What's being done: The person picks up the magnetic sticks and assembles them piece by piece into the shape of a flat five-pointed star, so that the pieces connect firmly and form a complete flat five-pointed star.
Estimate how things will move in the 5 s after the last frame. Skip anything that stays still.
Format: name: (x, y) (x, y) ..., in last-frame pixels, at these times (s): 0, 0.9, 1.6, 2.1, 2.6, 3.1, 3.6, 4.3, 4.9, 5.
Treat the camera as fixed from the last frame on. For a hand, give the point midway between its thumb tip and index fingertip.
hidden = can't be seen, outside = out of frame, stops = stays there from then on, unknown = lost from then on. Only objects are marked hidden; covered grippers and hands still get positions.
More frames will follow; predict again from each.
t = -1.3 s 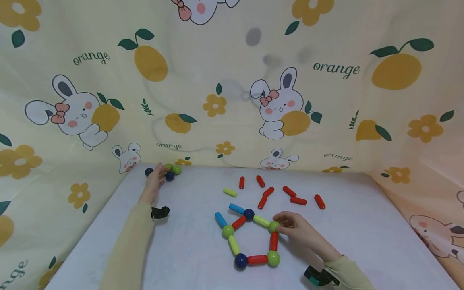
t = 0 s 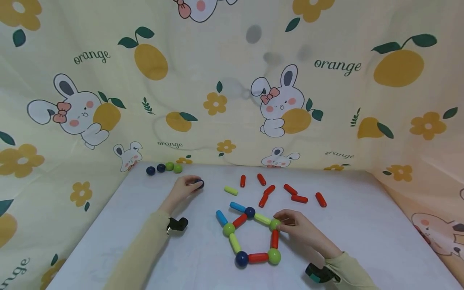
dark blue magnetic ball: (199, 184) (225, 202) (224, 204) (225, 204) stops
left hand: (206, 181) (232, 198) (230, 202) (227, 206) (228, 202) (224, 211) (231, 219) stops
right hand: (278, 222) (278, 221) (246, 203) (240, 205) (240, 206) (240, 206) (240, 206) (240, 207) (250, 207) (251, 208)

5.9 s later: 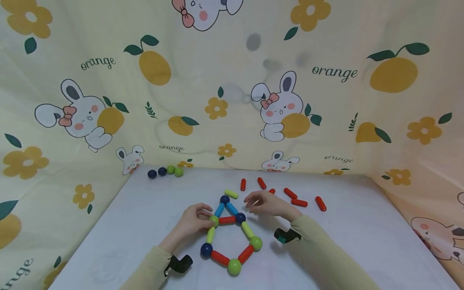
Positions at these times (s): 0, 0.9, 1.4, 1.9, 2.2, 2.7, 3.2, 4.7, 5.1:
magnetic stick-and-ball pentagon frame: (231, 238) (217, 226) stops
dark blue magnetic ball: (225, 200) (215, 190) (216, 191) (215, 191) (216, 191) (220, 191) stops
lime green magnetic stick: (231, 194) (231, 193) (233, 195) (239, 203) (240, 206) (244, 207) stops
red magnetic stick: hidden hidden hidden hidden hidden (264, 204) (264, 204) (264, 221) (262, 222)
left hand: (218, 216) (208, 207) (208, 207) (208, 207) (208, 207) (211, 206) stops
right hand: (251, 205) (235, 192) (237, 195) (243, 201) (245, 203) (266, 197) (269, 199) (263, 223) (261, 224)

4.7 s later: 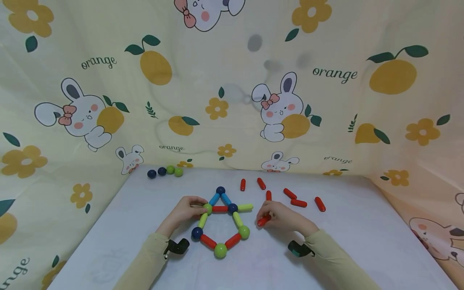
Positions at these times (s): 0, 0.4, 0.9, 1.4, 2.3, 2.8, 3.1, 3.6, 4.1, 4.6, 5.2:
magnetic stick-and-ball pentagon frame: (220, 226) (220, 227) (220, 227) (220, 226) (221, 227) (220, 226) (220, 226) (228, 228) (239, 230) (245, 232) (252, 234)
dark blue magnetic ball: (220, 191) (220, 191) (221, 190) (220, 191) (221, 191) (221, 191) (220, 191) (211, 196) (203, 211) (203, 225) (208, 234)
lime green magnetic stick: (245, 208) (245, 208) (245, 207) (245, 207) (245, 208) (245, 208) (245, 208) (242, 203) (234, 199) (231, 204) (231, 208)
red magnetic stick: (264, 221) (262, 222) (252, 223) (252, 223) (252, 221) (252, 221) (252, 221) (255, 211) (250, 201) (247, 201) (246, 203)
left hand: (212, 206) (212, 206) (212, 206) (213, 206) (213, 201) (221, 185) (225, 182) (216, 187) (204, 200) (208, 218) (211, 230)
right hand: (263, 223) (261, 224) (251, 226) (253, 225) (264, 218) (259, 237) (252, 239) (261, 227) (266, 211) (274, 215) (278, 226)

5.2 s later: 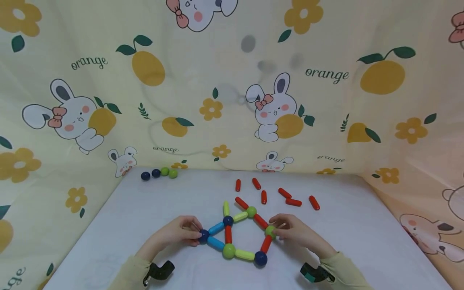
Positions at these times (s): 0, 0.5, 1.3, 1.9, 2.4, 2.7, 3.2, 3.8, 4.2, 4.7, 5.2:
dark blue magnetic ball: (204, 235) (209, 246) (216, 257) stops
lime green magnetic stick: (226, 209) (224, 213) (221, 218) stops
red magnetic stick: (241, 203) (236, 203) (232, 205) stops
lime green magnetic ball: (173, 173) (173, 173) (173, 173) (173, 173) (175, 173) (176, 174) (182, 179) (194, 191) (210, 204) (215, 207) (214, 207)
left hand: (207, 231) (212, 241) (200, 204) (179, 171) (183, 172) (185, 172) (189, 177) (201, 189) (217, 199) (221, 203) (218, 204)
right hand: (273, 226) (274, 217) (273, 212) (273, 212) (273, 213) (273, 213) (273, 213) (273, 213) (273, 213) (273, 210) (253, 193)

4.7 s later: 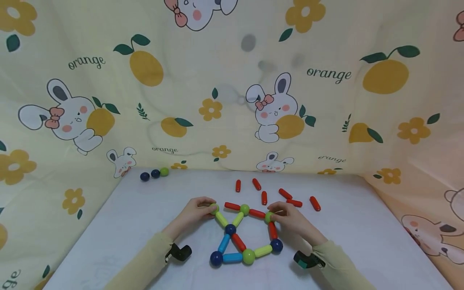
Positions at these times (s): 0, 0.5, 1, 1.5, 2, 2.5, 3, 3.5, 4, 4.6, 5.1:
magnetic stick-and-ball pentagon frame: (254, 231) (254, 231) (254, 231) (254, 231) (254, 231) (254, 231) (254, 231) (254, 232) (251, 233) (235, 237) (225, 235)
dark blue magnetic ball: (217, 259) (217, 259) (217, 259) (217, 259) (217, 259) (217, 259) (217, 259) (218, 259) (208, 245) (197, 219) (189, 217)
lime green magnetic stick: (221, 219) (221, 219) (222, 219) (223, 218) (224, 219) (224, 220) (224, 220) (225, 220) (227, 213) (231, 208) (223, 206)
red magnetic stick: (233, 206) (233, 206) (232, 206) (230, 207) (230, 209) (231, 210) (231, 210) (232, 210) (237, 206) (242, 209) (235, 207)
lime green magnetic ball: (215, 209) (214, 209) (214, 208) (217, 207) (219, 208) (219, 209) (219, 209) (219, 210) (226, 202) (236, 198) (230, 197)
left hand: (221, 204) (218, 205) (218, 205) (220, 204) (222, 204) (219, 205) (225, 227) (229, 245) (218, 236) (202, 217) (194, 212)
right hand: (273, 212) (253, 194) (237, 202) (237, 205) (237, 206) (243, 202) (245, 204) (245, 204) (251, 203) (259, 209) (291, 195)

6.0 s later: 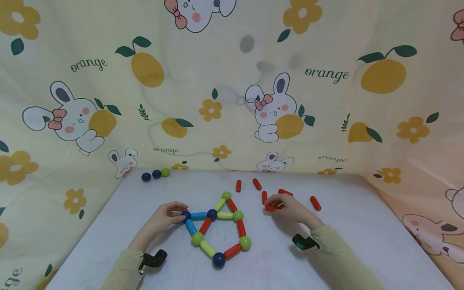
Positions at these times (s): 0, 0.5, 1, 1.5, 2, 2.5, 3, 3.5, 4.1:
red magnetic stick: (272, 209) (250, 215) stops
red magnetic stick: (265, 197) (265, 197) (265, 197) (264, 197) (266, 200) (268, 204) (266, 216) (258, 231) (255, 234)
right hand: (272, 208) (251, 214) (263, 198) (266, 194) (268, 199) (269, 203) (268, 217) (258, 233) (258, 231)

